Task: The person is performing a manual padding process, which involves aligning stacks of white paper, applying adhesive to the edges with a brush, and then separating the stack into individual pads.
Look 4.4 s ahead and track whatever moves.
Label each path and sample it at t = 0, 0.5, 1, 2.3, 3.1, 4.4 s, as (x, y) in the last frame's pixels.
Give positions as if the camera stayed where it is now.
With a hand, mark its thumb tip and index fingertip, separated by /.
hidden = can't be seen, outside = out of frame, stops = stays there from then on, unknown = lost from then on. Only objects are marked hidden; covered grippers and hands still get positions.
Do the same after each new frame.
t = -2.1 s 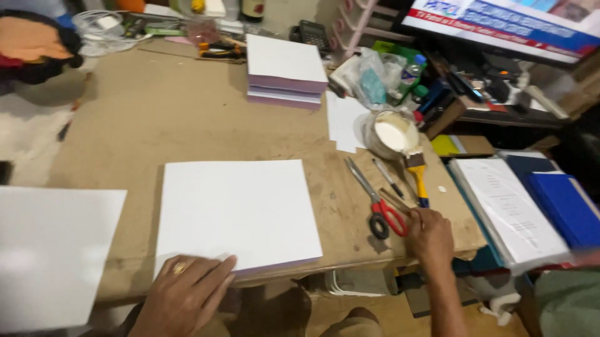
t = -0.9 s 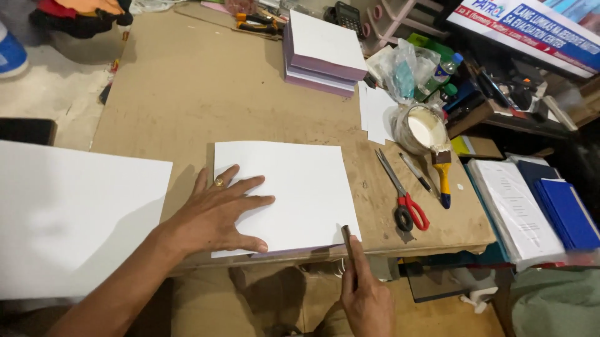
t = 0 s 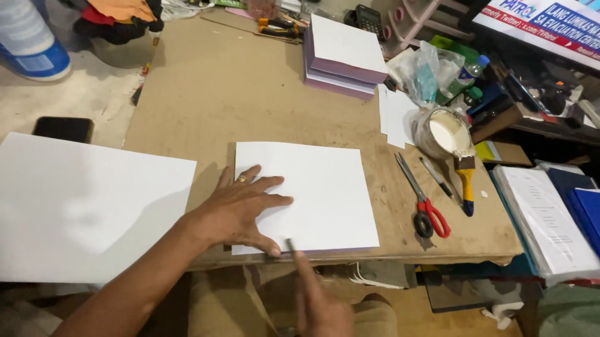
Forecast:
white paper pad with purple edge: (304, 198) (304, 198) (304, 198) (311, 201) (302, 189) (310, 186)
flat brown creasing stick: (294, 258) (312, 259) (410, 263) (402, 200) stops
gray and black pen: (436, 177) (436, 177) (436, 177) (436, 177) (439, 173) (389, 192)
left hand: (278, 257)/(292, 202) (267, 273)/(291, 201) (281, 264)/(289, 205) (282, 254)/(284, 256) (253, 239)/(267, 219) (345, 273)/(337, 241)
right hand: (297, 287)/(304, 252) (301, 292)/(312, 251) (394, 278)/(406, 249) (316, 261)/(310, 248) (447, 197)/(446, 186) (365, 195)/(359, 193)

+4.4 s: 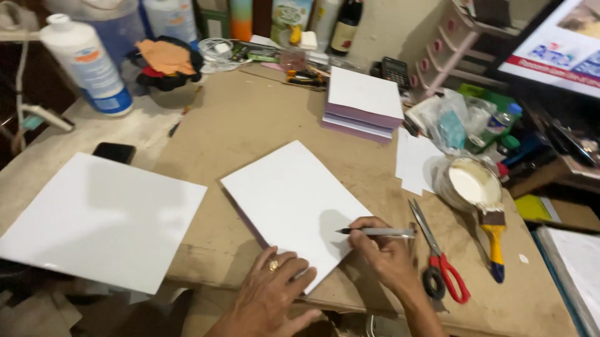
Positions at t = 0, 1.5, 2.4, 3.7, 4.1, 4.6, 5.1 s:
white paper pad with purple edge: (295, 215) (293, 211) (285, 212) (295, 225) stops
gray and black pen: (377, 231) (459, 238) (445, 244) stops
left hand: (321, 311)/(316, 275) (254, 237)/(265, 218) (206, 208)/(215, 180) (257, 270)/(265, 273) (296, 291)/(296, 277) (263, 287)/(279, 277) (265, 273)/(271, 269)
right hand: (355, 233)/(350, 230) (453, 237)/(470, 265) (298, 294)/(304, 282) (323, 297)/(326, 278) (361, 295)/(357, 283) (357, 290)/(360, 290) (295, 289)/(283, 274)

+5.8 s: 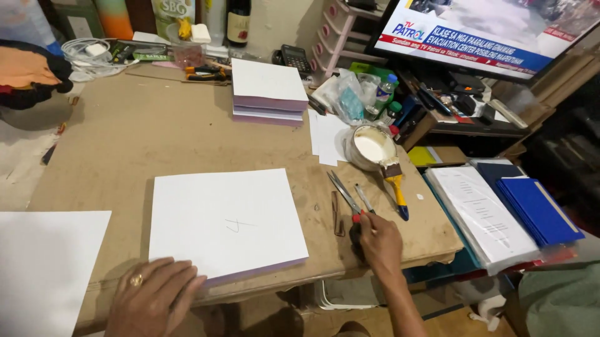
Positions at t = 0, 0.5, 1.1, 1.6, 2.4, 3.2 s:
flat brown creasing stick: (337, 213) (337, 213) (342, 244) (220, 269) (308, 254) (317, 223)
left hand: (202, 278)/(194, 274) (184, 255)/(172, 273) (209, 266)/(212, 232) (207, 286)/(215, 220) (166, 285)/(173, 203) (184, 269)/(193, 241)
right hand: (362, 219)/(360, 223) (360, 210)/(358, 216) (342, 244)/(336, 246) (231, 303)/(228, 261) (302, 279)/(308, 250) (314, 223)/(311, 218)

